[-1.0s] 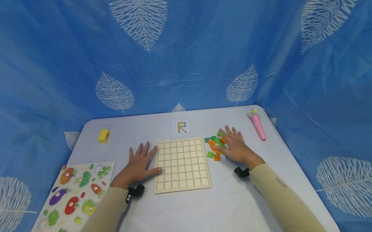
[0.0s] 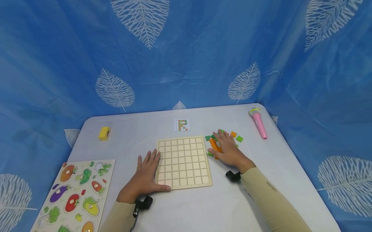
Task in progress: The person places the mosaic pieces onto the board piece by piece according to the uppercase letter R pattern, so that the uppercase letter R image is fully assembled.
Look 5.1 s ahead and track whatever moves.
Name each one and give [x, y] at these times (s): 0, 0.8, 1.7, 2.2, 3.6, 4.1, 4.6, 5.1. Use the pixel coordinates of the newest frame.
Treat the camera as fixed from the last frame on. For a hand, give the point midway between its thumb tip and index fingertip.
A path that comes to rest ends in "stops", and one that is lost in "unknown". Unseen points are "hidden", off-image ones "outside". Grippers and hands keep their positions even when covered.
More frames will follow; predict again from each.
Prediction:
orange square mosaic tile: [212, 141] [212, 141] [212, 141] [212, 140] [213, 141] [212, 141] [198, 142] [173, 148]
right hand: [212, 141] [213, 140] [211, 140] [212, 140] [213, 140] [213, 140] [197, 142] [172, 147]

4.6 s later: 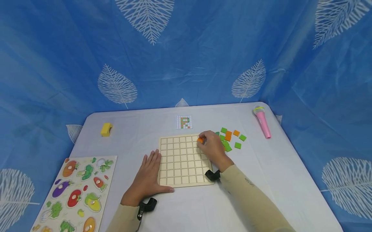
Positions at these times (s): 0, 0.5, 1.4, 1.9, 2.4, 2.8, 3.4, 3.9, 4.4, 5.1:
orange square mosaic tile: [201, 140] [176, 146] stops
right hand: [200, 140] [174, 145] [175, 146] [175, 146] [179, 144] [184, 141] [192, 139] [203, 135] [213, 134] [222, 132]

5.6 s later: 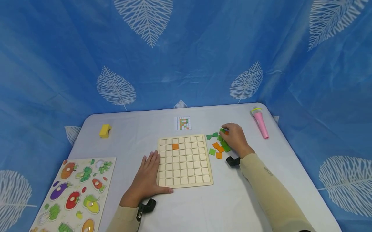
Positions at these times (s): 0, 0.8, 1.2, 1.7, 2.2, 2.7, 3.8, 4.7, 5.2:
light green square mosaic tile: [223, 130] [222, 130] [222, 131] [222, 131] [222, 130] [218, 130] [183, 147] stops
right hand: [222, 130] [223, 130] [223, 130] [223, 131] [222, 130] [218, 130] [181, 148] [181, 147] [184, 144]

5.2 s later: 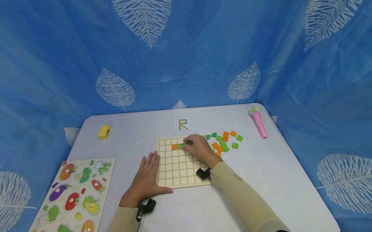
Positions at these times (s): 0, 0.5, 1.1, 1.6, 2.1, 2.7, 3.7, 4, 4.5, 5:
orange square mosaic tile: [226, 134] [226, 134] [226, 134] [226, 134] [226, 134] [226, 134] [226, 134] [225, 133] [213, 135] [196, 142]
right hand: [183, 144] [195, 138] [216, 132] [225, 130] [228, 132] [229, 133] [227, 134] [227, 134] [213, 135] [196, 142]

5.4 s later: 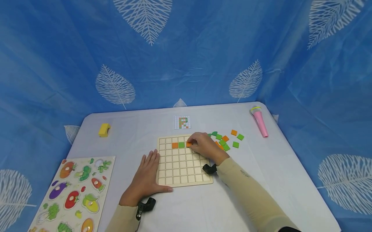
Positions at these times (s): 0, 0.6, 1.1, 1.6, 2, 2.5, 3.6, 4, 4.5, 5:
right hand: [190, 144] [188, 145] [188, 145] [188, 145] [189, 145] [191, 144] [207, 135] [208, 136] stops

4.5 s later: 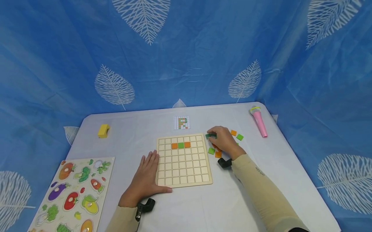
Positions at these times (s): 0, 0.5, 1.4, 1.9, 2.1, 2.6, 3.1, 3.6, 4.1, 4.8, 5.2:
dark green quarter-circle mosaic tile: [208, 136] [208, 136] [208, 136] [207, 135] [208, 135] [207, 136] [208, 135] [207, 135] [203, 137] [194, 144] [194, 144]
right hand: [209, 136] [209, 136] [208, 136] [207, 135] [208, 136] [206, 135] [208, 135] [207, 135] [201, 138] [192, 145] [192, 146]

